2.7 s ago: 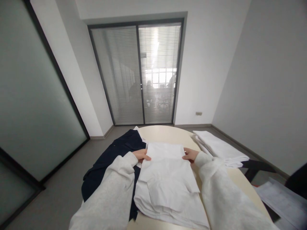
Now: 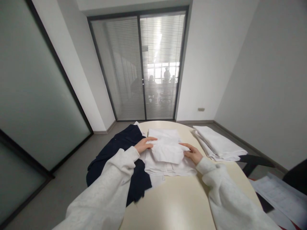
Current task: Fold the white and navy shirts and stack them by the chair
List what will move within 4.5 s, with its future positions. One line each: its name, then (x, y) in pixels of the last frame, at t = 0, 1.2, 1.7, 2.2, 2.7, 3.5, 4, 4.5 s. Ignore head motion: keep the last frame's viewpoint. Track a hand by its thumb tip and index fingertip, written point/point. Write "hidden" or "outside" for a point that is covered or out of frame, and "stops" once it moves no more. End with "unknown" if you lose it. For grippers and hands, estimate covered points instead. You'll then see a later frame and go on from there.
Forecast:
left hand: (153, 147)/(157, 140) (153, 161)/(158, 158) (156, 156)/(155, 159) (161, 170)/(167, 159) (154, 143)/(154, 141) (155, 148)/(154, 140) (153, 144)/(153, 140) (152, 143)/(152, 137)
right hand: (182, 153)/(179, 144) (189, 164)/(182, 156) (181, 155)/(176, 149) (171, 169)/(166, 157) (174, 146)/(172, 143) (178, 147)/(182, 143) (182, 143)/(185, 134) (181, 148)/(178, 141)

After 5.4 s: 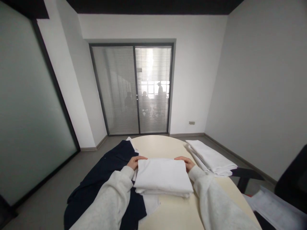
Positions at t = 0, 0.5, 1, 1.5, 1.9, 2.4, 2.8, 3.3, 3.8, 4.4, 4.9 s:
white shirt: (163, 176) (162, 177) (161, 176) (160, 177) (159, 176) (158, 178) (158, 177) (162, 176) (162, 175) (209, 141) (206, 148)
left hand: (143, 163)/(146, 160) (141, 166)/(141, 167) (151, 159)/(155, 159) (158, 176)/(162, 167) (161, 172)/(161, 161) (159, 173)/(159, 161) (153, 168)/(150, 158) (153, 168)/(150, 159) (151, 165)/(148, 159) (149, 164)/(146, 159) (150, 166)/(146, 161)
right hand: (178, 162)/(175, 163) (178, 165)/(181, 169) (167, 159)/(164, 155) (162, 175)/(160, 163) (160, 174)/(159, 162) (160, 174)/(158, 162) (164, 170)/(166, 159) (170, 167)/(179, 162) (175, 166)/(176, 151) (219, 149)/(224, 149) (205, 149)/(211, 141)

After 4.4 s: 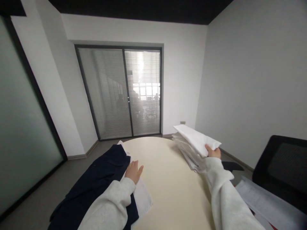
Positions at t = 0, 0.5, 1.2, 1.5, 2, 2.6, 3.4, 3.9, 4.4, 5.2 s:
white shirt: (197, 139) (194, 146) (197, 147) stops
navy shirt: (95, 180) (95, 180) (87, 185) (90, 187) (95, 189) (114, 196) (125, 188) (143, 182) (145, 178) (145, 176)
left hand: (142, 166)/(138, 162) (142, 168)/(139, 163) (128, 160)/(124, 156) (129, 167)/(124, 161) (135, 177)/(131, 166) (125, 170)/(125, 168) (98, 164)/(93, 161) (102, 163)/(96, 158) (118, 156)/(114, 153) (127, 160)/(127, 157)
right hand: (205, 145)/(209, 145) (193, 147)/(198, 139) (186, 153)/(188, 145) (167, 155)/(167, 148) (133, 166)/(135, 161) (145, 168)/(145, 164) (161, 152)/(160, 152) unknown

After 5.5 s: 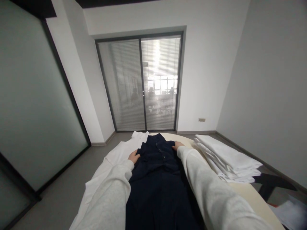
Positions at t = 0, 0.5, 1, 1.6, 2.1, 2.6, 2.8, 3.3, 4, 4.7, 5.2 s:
navy shirt: (160, 176) (157, 171) (154, 174) (156, 173) (156, 171) (160, 177) (159, 181) (162, 184) (164, 183) stops
right hand: (173, 147)/(176, 144) (179, 140)/(179, 139) (169, 142)/(170, 137) (169, 145)/(169, 143) (166, 141)/(168, 132) (165, 173)/(161, 169) (170, 206)/(162, 184) (176, 214)/(174, 215) (182, 181)/(179, 176) (177, 168)/(176, 160) (183, 165)/(184, 156)

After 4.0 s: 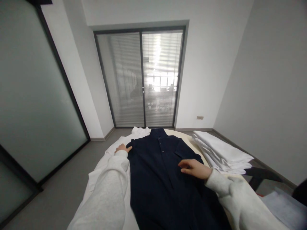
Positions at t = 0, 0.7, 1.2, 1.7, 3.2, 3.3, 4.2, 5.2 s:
left hand: (132, 146)/(124, 146) (139, 142)/(135, 138) (139, 147)/(135, 148) (135, 147)/(133, 142) unknown
right hand: (180, 172)/(177, 167) (175, 161)/(175, 154) (181, 158)/(182, 151) (190, 154)/(191, 151) (196, 162)/(198, 157) (196, 163)/(198, 156) (147, 218)/(144, 212) outside/(138, 224)

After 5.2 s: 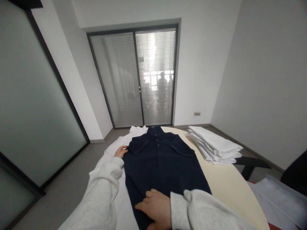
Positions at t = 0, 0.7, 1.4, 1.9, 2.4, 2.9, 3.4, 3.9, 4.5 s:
navy shirt: (160, 170) (161, 170) (158, 164) stops

